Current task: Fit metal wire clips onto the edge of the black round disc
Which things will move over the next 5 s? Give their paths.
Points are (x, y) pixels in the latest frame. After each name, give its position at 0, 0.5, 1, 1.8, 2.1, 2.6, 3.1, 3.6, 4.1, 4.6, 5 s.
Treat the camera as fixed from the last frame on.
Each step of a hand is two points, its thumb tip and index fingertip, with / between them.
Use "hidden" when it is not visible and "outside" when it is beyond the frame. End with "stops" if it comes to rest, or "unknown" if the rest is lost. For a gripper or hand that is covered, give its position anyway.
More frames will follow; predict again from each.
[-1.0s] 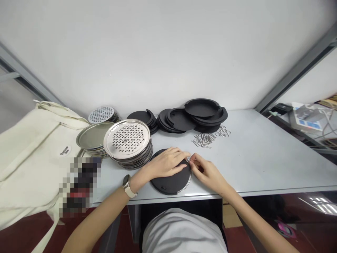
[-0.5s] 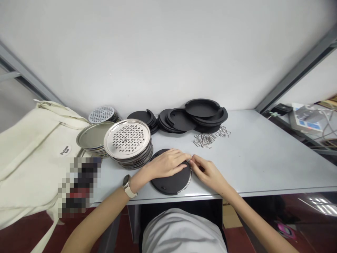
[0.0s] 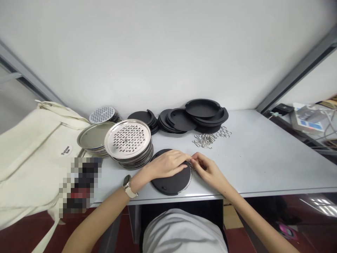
metal wire clip: (191, 162) (192, 164) (191, 162) (189, 161) (188, 161) (187, 161) (190, 163) (194, 157) (196, 153) (193, 156) (187, 161)
left hand: (187, 167)/(192, 161) (187, 167)/(193, 161) (187, 167)/(192, 161) (186, 166)/(191, 158) (187, 166)/(183, 159) (186, 166)/(180, 164) stops
right hand: (192, 160)/(193, 165) (194, 160)/(188, 159) (191, 164)/(186, 159) (192, 163)/(190, 162) (192, 162)/(190, 161) (189, 163)/(188, 163) (190, 166)/(187, 162) (198, 158)/(196, 159) (208, 148)/(207, 150) (198, 154)/(194, 155) (188, 161)/(191, 164)

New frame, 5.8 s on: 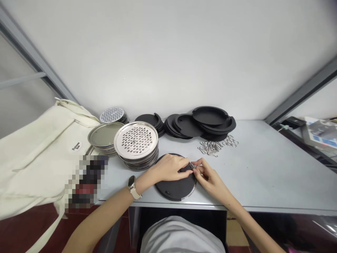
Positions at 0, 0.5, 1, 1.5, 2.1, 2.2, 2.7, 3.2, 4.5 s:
right hand: (194, 169)/(194, 168) (196, 172)/(194, 168) (195, 173)/(193, 167) (194, 173)/(193, 165) (194, 175)/(192, 167) stops

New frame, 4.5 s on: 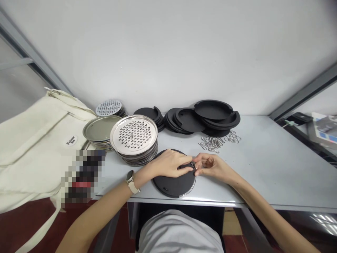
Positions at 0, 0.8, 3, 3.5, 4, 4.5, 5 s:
right hand: (196, 174)/(195, 167) (196, 174)/(194, 167) (197, 174)/(193, 164) (197, 174)/(192, 163) (197, 174)/(192, 163) (198, 170)/(192, 160) (197, 168)/(190, 159)

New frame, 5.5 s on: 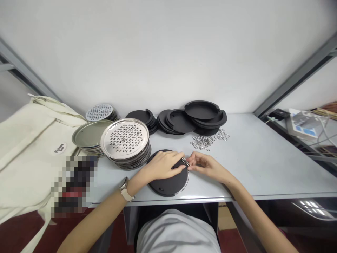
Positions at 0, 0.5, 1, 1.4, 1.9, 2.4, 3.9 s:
right hand: (189, 168)/(191, 165) (188, 164)/(191, 167) (188, 164)/(189, 166) (188, 164)/(190, 166) (191, 161)/(192, 164) (187, 162)/(183, 158) (189, 160)/(187, 160)

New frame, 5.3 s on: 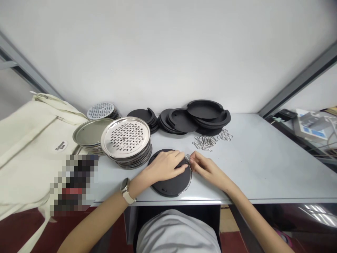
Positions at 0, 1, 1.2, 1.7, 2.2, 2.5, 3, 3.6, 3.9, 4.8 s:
left hand: (187, 165)/(181, 163) (187, 165)/(188, 159) (187, 165)/(187, 161) (187, 166)/(187, 160) (186, 167)/(180, 163) stops
right hand: (191, 161)/(193, 166) (190, 163)/(195, 169) (189, 162)/(193, 169) (189, 163)/(196, 171) (189, 163)/(198, 171) (190, 162)/(197, 170) (189, 161)/(195, 169) (189, 161)/(195, 169) (189, 161)/(193, 169) (189, 161)/(193, 170)

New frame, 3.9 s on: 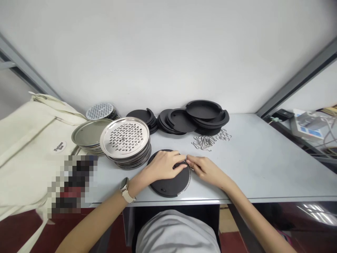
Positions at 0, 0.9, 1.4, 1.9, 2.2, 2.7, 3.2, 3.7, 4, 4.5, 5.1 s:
metal wire clip: (187, 162) (186, 161) (187, 160) (187, 160) (187, 160) (188, 156) (189, 155) (198, 152) (189, 154) (190, 157) (190, 161)
left hand: (186, 165)/(181, 164) (186, 165)/(181, 164) (187, 165)/(180, 163) (187, 165)/(180, 163) (188, 165)/(180, 163) (187, 165)/(181, 162) (187, 165)/(180, 163) (183, 166)/(179, 163) (182, 163)/(180, 161) (187, 162)/(186, 158) (187, 166)/(186, 162)
right hand: (188, 161)/(192, 169) (189, 161)/(192, 170) (190, 162)/(194, 169) (189, 162)/(195, 169) (190, 162)/(194, 170) (190, 161)/(195, 167) (192, 157)/(193, 161) (199, 154)/(199, 159) (191, 157)/(188, 153) (191, 158)/(188, 156) (192, 166)/(191, 163)

